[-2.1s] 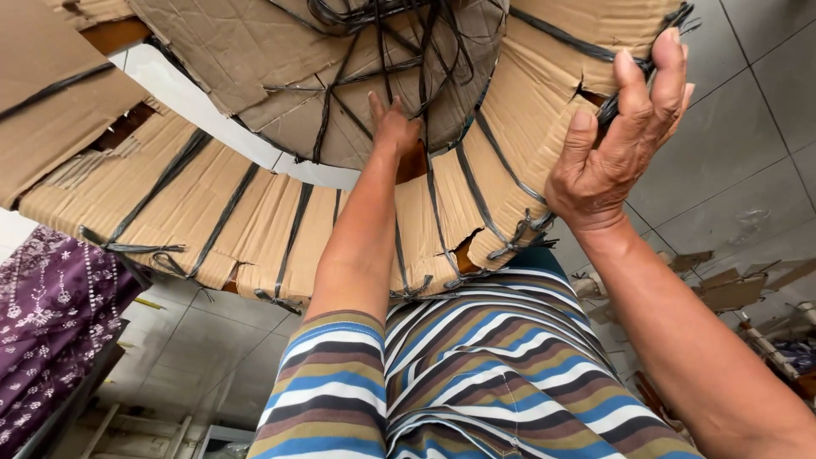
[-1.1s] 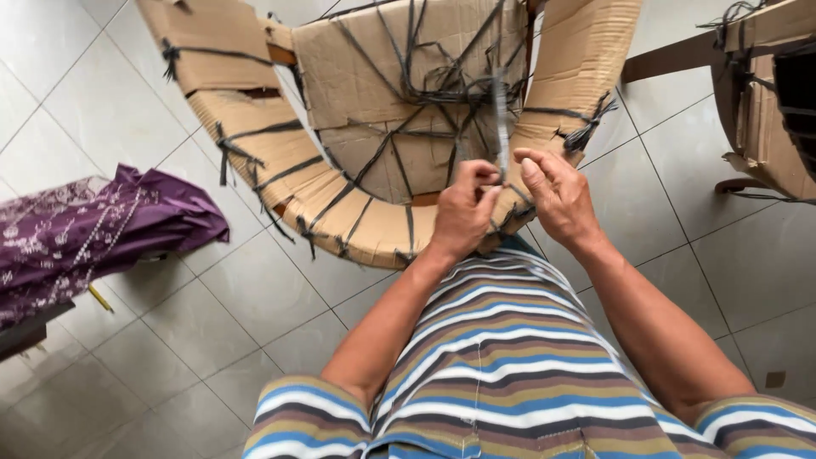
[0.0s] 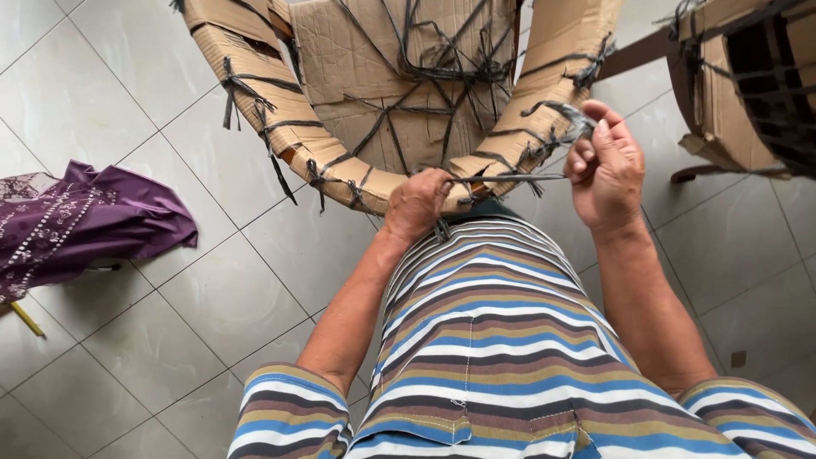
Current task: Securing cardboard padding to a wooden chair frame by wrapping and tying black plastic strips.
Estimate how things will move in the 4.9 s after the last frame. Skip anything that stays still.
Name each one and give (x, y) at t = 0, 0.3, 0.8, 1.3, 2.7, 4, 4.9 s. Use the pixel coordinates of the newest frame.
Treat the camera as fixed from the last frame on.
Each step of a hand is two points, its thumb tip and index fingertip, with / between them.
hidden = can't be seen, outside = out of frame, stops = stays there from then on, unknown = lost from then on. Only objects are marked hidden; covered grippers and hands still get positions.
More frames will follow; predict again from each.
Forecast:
black plastic strip: (516, 177) (523, 182) (591, 156) (666, 147) (696, 162) (631, 123) (719, 59)
left hand: (451, 183)/(450, 181) (411, 180)/(411, 180) (418, 175)/(415, 178) (472, 134)/(464, 144) (579, 111)/(599, 120) (608, 111)/(600, 132) (530, 101)/(526, 106)
right hand: (601, 122)/(589, 105) (651, 134)/(647, 116) (783, 83)/(781, 65) outside (759, 178)/(741, 189) (662, 119)/(658, 120) (732, 56)/(732, 57)

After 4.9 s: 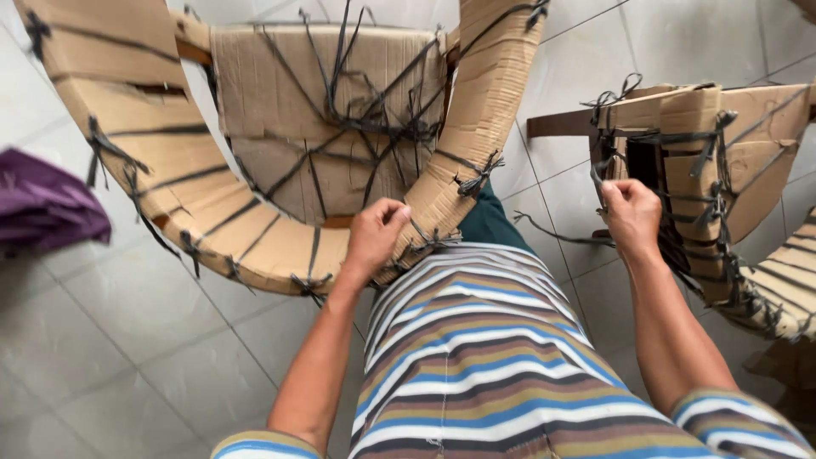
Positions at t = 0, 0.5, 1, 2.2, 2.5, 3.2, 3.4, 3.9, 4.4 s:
black plastic strip: (597, 185) (524, 165) (457, 112) (551, 95) (553, 77) (551, 82) (549, 85) (512, 84) (507, 92)
left hand: (408, 210)/(408, 211) (420, 151)/(421, 151) (455, 106)/(464, 125) (510, 65)/(509, 73) (547, 79)/(550, 76) (550, 82)/(552, 91) (527, 87)/(521, 98) (521, 90)/(518, 109) (509, 79)/(505, 104)
right hand: (606, 185)/(607, 185) (509, 141)/(510, 145) (492, 146)/(496, 154) (569, 110)/(565, 126) (565, 95)/(564, 103) (560, 72)/(558, 73) (578, 67)/(577, 72) (531, 104)/(519, 59) (518, 98)/(517, 83)

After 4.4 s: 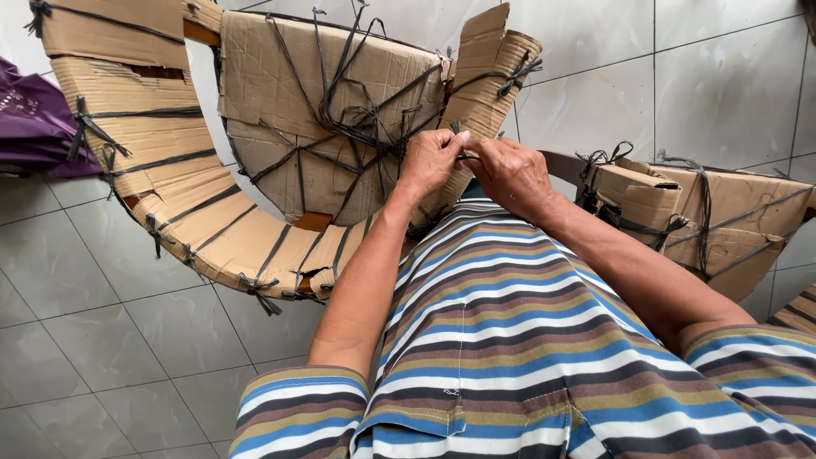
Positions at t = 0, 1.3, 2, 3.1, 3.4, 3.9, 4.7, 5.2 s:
black plastic strip: (462, 148) (468, 164) (500, 162) (457, 143) (453, 146) (459, 139) (461, 155) (461, 154)
left hand: (468, 135)/(463, 156) (460, 164)/(454, 181) (469, 142)/(474, 155) (468, 148)/(469, 154) (461, 149)/(457, 149) (460, 165)/(440, 124) (456, 161)/(454, 144) (468, 166)/(462, 158)
right hand: (467, 159)/(467, 145) (475, 157)/(474, 157) (554, 165)/(554, 172) (472, 153)/(465, 151) (464, 161)/(460, 157) (465, 151)/(467, 146) (467, 161)/(467, 159) (471, 155)/(469, 160)

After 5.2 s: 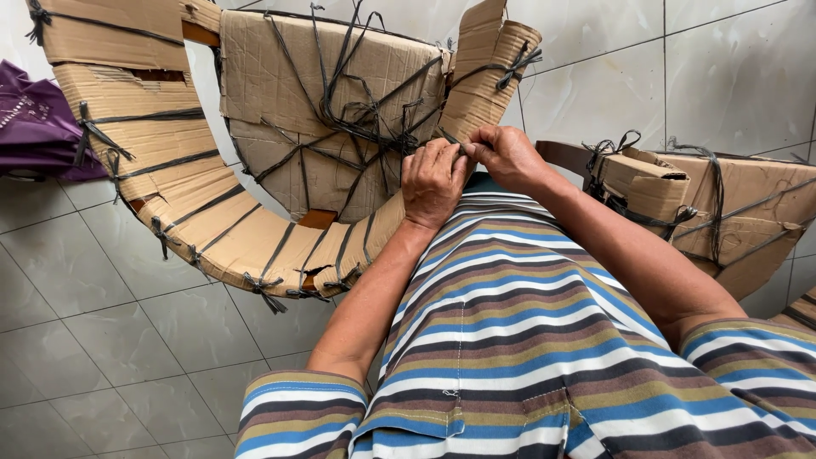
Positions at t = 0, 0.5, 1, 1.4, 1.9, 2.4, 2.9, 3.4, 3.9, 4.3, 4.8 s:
black plastic strip: hidden hidden hidden hidden hidden hidden (394, 153) (350, 131) (291, 148) (278, 152) (318, 169)
left hand: (463, 157)/(457, 149) (459, 153)/(454, 156) (446, 164)/(440, 165) (435, 180)/(424, 189) (386, 192)/(388, 195) (382, 183)/(381, 185) (397, 156)/(387, 159) (363, 151)/(360, 151) (274, 144)/(265, 129) (292, 160)/(291, 146) (344, 184)/(344, 182)
right hand: (466, 145)/(465, 150) (469, 145)/(475, 145) (485, 141)/(492, 147) (489, 65)/(488, 59) (458, 66)/(455, 59) (455, 52)/(454, 53) (459, 52)/(452, 51) (460, 55)/(456, 54) (467, 57)/(462, 56) (455, 54)/(459, 55) (306, 166)/(308, 161)

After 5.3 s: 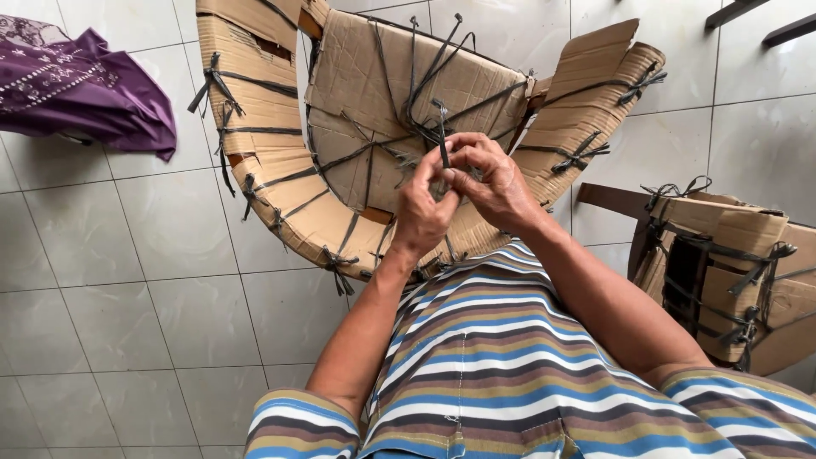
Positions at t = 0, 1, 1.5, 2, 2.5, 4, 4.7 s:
black plastic strip: (445, 153) (505, 137) (545, 188) (503, 198) (538, 207) (632, 201) (540, 142)
left hand: (457, 190)/(450, 147) (347, 153)/(361, 171) (353, 163)/(348, 156) (465, 156)/(488, 164) (427, 141)/(453, 153) (518, 167)/(516, 168) (473, 153)/(471, 156)
right hand: (442, 175)/(444, 174) (681, 102)/(671, 110) (633, 113)/(628, 127) (525, 198)/(523, 214) (614, 229)/(615, 251) (640, 211)/(635, 211) (547, 142)/(538, 143)

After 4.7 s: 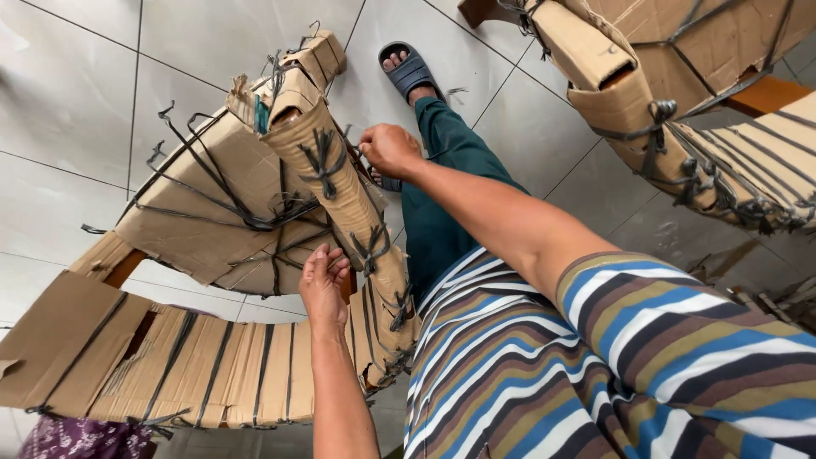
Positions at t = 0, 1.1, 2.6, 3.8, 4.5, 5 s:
black plastic strip: (356, 150) (331, 144) (310, 246) (361, 237) (314, 271) (314, 229)
left hand: (321, 254)/(325, 247) (309, 138)/(318, 136) (301, 248)/(295, 240) (337, 226)/(344, 220) (326, 254)/(347, 262) (303, 220)/(325, 224)
right hand: (360, 146)/(357, 148) (369, 157)/(380, 165) (344, 259)/(306, 246) (371, 241)/(335, 231) (318, 280)/(245, 297) (337, 238)/(317, 226)

